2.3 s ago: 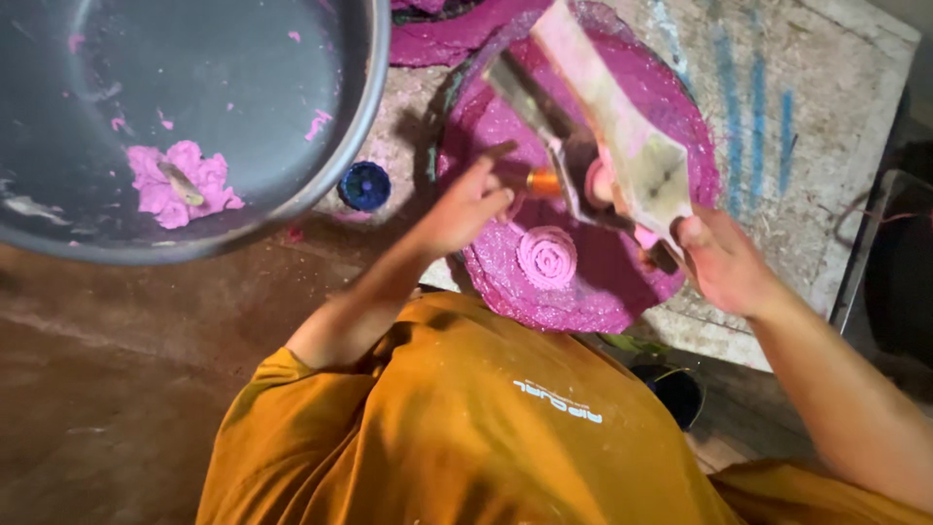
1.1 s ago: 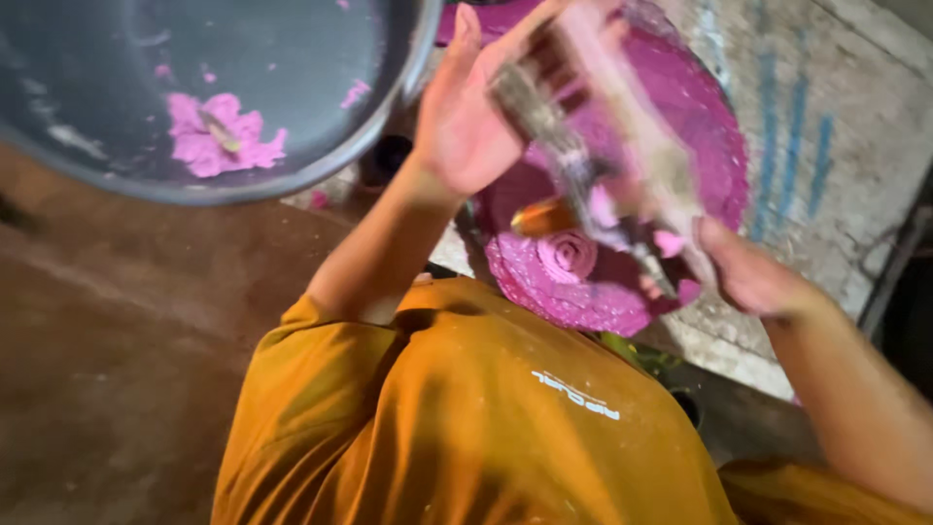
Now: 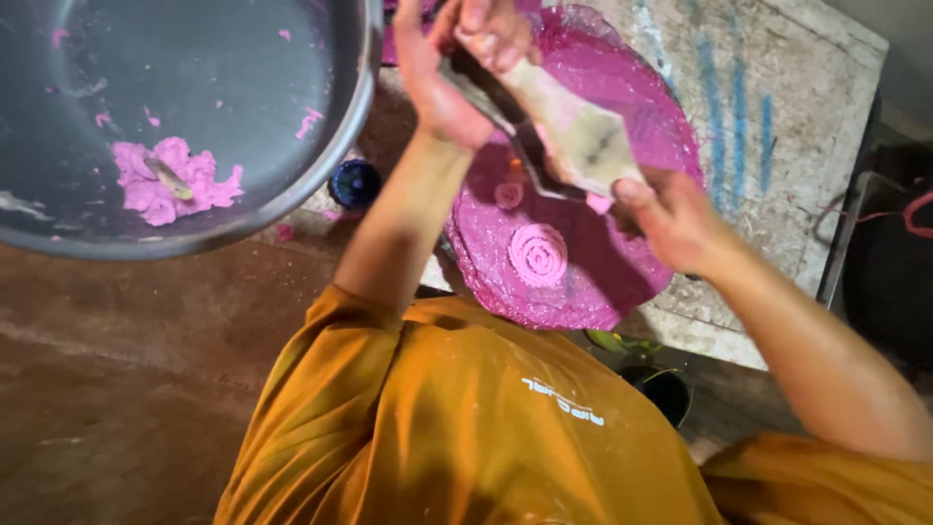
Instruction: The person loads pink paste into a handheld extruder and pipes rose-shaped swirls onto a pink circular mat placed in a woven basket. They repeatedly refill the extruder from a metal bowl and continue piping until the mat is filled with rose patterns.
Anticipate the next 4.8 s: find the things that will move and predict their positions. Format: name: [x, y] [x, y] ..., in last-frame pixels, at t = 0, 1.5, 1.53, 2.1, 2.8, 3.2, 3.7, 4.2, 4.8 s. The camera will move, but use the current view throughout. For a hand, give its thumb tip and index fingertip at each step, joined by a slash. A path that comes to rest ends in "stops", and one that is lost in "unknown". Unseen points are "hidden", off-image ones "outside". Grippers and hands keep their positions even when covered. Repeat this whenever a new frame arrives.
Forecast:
wooden hand extruder with copper barrel: [566, 143] [670, 129] [672, 128] [730, 129] [725, 201] [740, 220] [764, 239] [752, 230] [741, 190]
left hand: outside/[462, 39] outside outside [597, 153]/[610, 131] [565, 137]/[574, 121] [555, 157]/[546, 149] [478, 151]/[477, 142] [466, 167]/[478, 150] [356, 140]/[372, 110]
right hand: [622, 183]/[620, 219] [730, 179]/[708, 206] [735, 177]/[709, 202] [789, 196]/[728, 193] [753, 275]/[686, 247] [755, 292]/[692, 260] [772, 307]/[711, 267] [762, 301]/[707, 257] [757, 259]/[695, 216]

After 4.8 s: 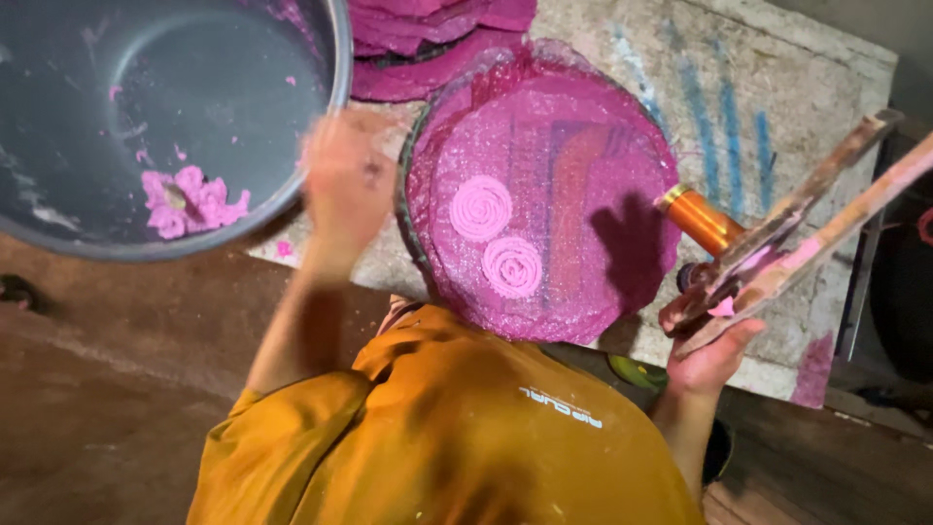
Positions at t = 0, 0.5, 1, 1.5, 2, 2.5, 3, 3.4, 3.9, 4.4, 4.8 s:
wooden hand extruder with copper barrel: [761, 255] [711, 223] [674, 195] [421, 351] [312, 305] [274, 185] [279, 191] [295, 190] [349, 199] [359, 195] [398, 202]
small wooden spatula: [176, 198] [176, 198] [176, 198] [176, 198] [176, 198] [311, 201] [415, 203] [409, 233] [451, 234] [370, 256] [442, 251]
left hand: [370, 159]/[384, 134] [263, 208]/[229, 184] [337, 263]/[316, 226] [439, 391]/[480, 339] [326, 323]/[356, 280] [317, 213]/[304, 193] [317, 190]/[281, 184] [335, 186]/[298, 179] [364, 213]/[337, 166] [387, 229]/[380, 187] [415, 220]/[418, 177]
right hand: [769, 331]/[712, 276] [742, 299]/[669, 268] [702, 266]/[623, 249] [495, 356]/[500, 289] [526, 324]/[530, 292] [409, 237]/[437, 216] [468, 211]/[460, 204] [457, 243]/[441, 236] [511, 229]/[498, 214] [495, 259]/[458, 231] [443, 253]/[435, 242]

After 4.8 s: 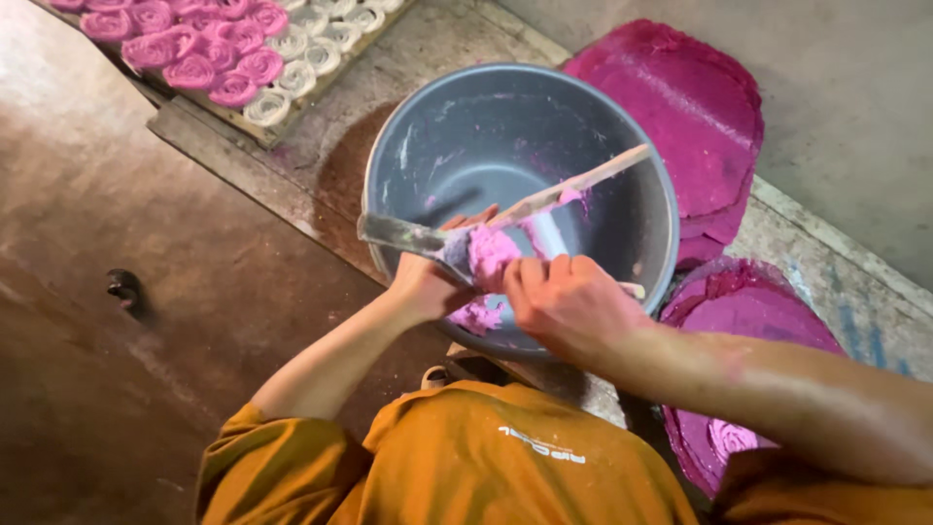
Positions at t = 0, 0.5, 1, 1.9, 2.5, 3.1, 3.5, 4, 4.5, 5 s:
wooden hand extruder with copper barrel: [474, 233] [465, 225] [469, 218] [471, 134] [576, 251] [592, 341] [640, 291] [725, 315] [574, 291] [531, 271]
small wooden spatula: [583, 281] [581, 270] [572, 274] [551, 214] [458, 189] [348, 159] stops
round pink mat on woven basket: [758, 372] [758, 372] [758, 372] [758, 372] [758, 372] [758, 372] [758, 372] [595, 270] [537, 178] [537, 178]
left hand: [489, 253]/[496, 215] [483, 255]/[490, 188] [484, 232]/[480, 161] [483, 148]/[472, 121] [523, 293]/[553, 280] [582, 345]/[584, 320] [613, 304]/[622, 282] [516, 223]/[505, 177] [506, 176]/[537, 170] [485, 151]/[523, 141]
right hand: [550, 286]/[546, 274] [548, 283]/[541, 263] [542, 274]/[523, 234] [541, 240]/[543, 204] [675, 250]/[681, 173] [640, 410]/[699, 375] [710, 392]/[681, 308] [719, 409]/[663, 337] [639, 355]/[553, 338] [578, 338]/[546, 346]

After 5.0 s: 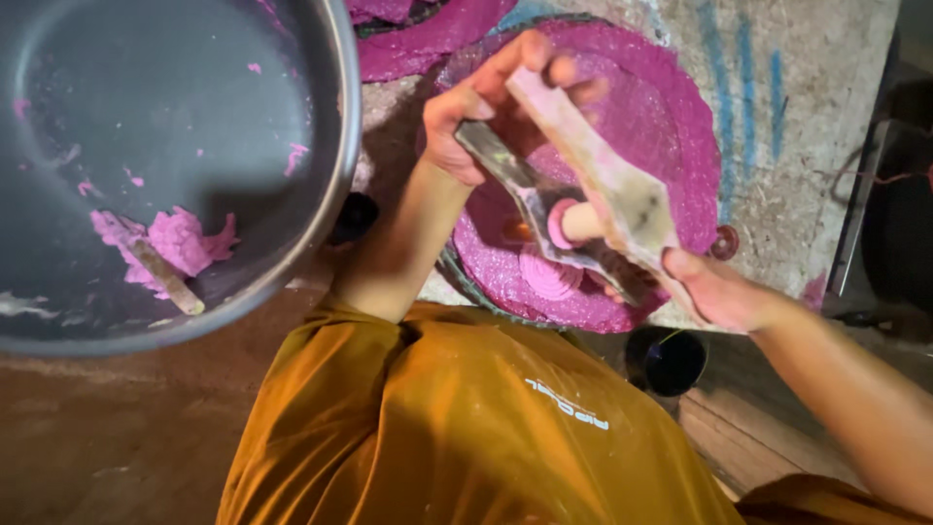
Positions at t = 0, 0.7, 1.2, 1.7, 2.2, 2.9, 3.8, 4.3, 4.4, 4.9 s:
wooden hand extruder with copper barrel: [583, 211] [588, 195] [597, 189] [622, 182] [629, 192] [650, 186] [781, 197] [653, 164] [663, 136] [647, 79]
left hand: [481, 109]/[528, 71] [465, 34]/[512, 38] [468, 10]/[524, 19] outside/[562, 9] [520, 3]/[583, 25] [541, 198]/[528, 140] [547, 141]/[575, 134] outside outside outside
right hand: [654, 251]/[615, 258] [675, 242]/[625, 270] [684, 232]/[634, 266] [699, 228]/[652, 263] [712, 247]/[655, 277] [731, 244]/[657, 247] [833, 288]/[710, 239] [705, 190]/[647, 223] [719, 167]/[665, 200] [698, 127]/[674, 173]

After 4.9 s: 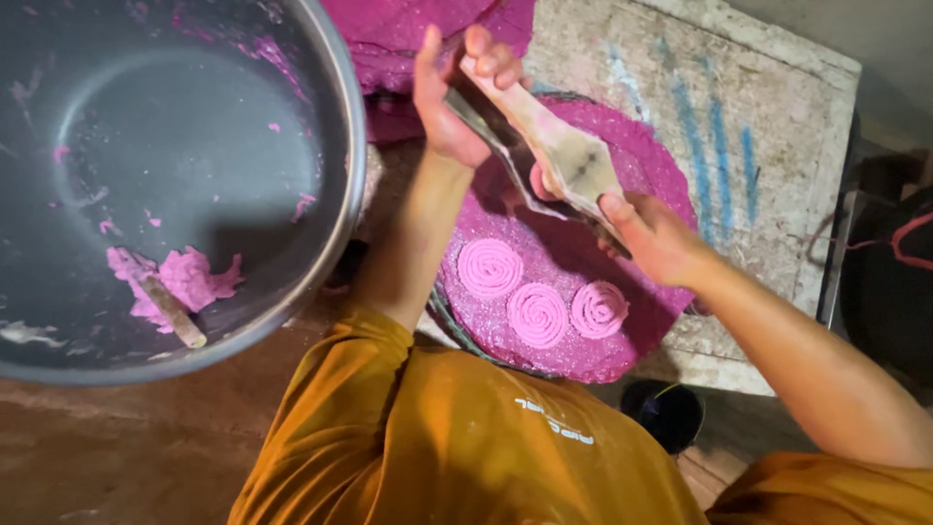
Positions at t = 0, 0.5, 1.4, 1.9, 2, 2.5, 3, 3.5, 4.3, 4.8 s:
wooden hand extruder with copper barrel: [554, 163] [580, 156] [612, 133] [649, 165] [650, 170] [688, 174] [682, 232] [682, 227] [566, 145] [526, 132]
left hand: [425, 35]/[469, 58] [444, 1]/[500, 28] outside [554, 22]/[601, 21] [553, 103]/[582, 76] [563, 188]/[544, 139] [506, 176]/[540, 136] [521, 152]/[546, 104] [460, 24]/[492, 64] outside/[451, 28]
right hand: [607, 201]/[600, 240] [644, 199]/[629, 247] [666, 168]/[647, 216] [714, 206]/[676, 243] [722, 220]/[674, 249] [733, 228]/[676, 220] [709, 294]/[641, 274] [710, 291]/[643, 272] [609, 184]/[608, 208] [585, 166]/[584, 197]

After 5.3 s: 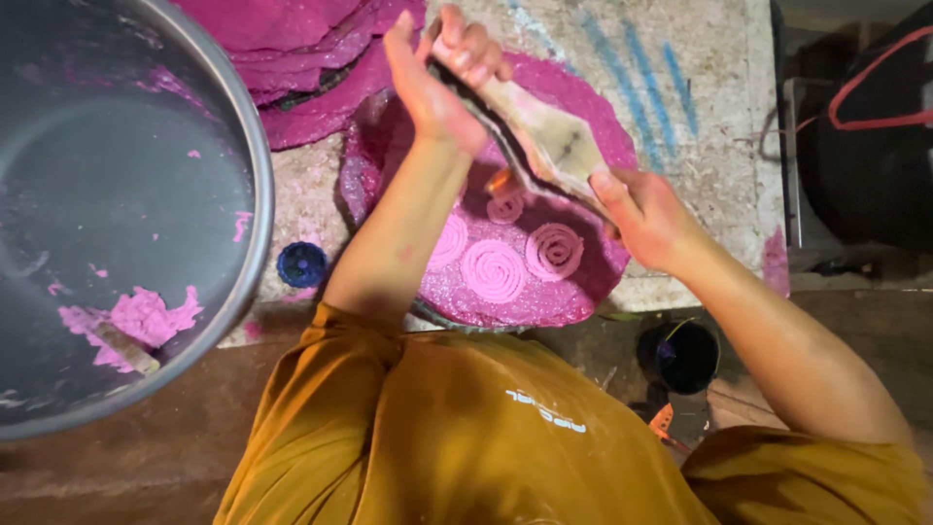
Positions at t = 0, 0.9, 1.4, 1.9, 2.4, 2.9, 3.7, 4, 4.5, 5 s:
wooden hand extruder with copper barrel: [542, 146] [665, 138] [772, 145] [759, 221] [744, 225] [782, 235] [587, 353] [656, 423] [541, 299] [405, 283]
small wooden spatula: [127, 347] [127, 347] [127, 347] [127, 347] [127, 347] [127, 347] [127, 347] [127, 347] [342, 307] [503, 277]
left hand: [410, 16]/[452, 47] outside/[597, 25] [661, 172]/[679, 142] [584, 171]/[590, 153] [510, 234]/[528, 201] [510, 250]/[524, 234] [606, 361]/[619, 330] [653, 420]/[659, 370] [463, 349]/[493, 329] [449, 261]/[360, 242]
right hand: [604, 178]/[603, 207] [720, 181]/[707, 216] [811, 195]/[775, 223] [786, 283]/[727, 283] [761, 285]/[710, 276] [790, 301]/[740, 280] [673, 390]/[665, 313] [770, 403]/[731, 345] [698, 146]/[686, 153] [551, 252]/[535, 245]

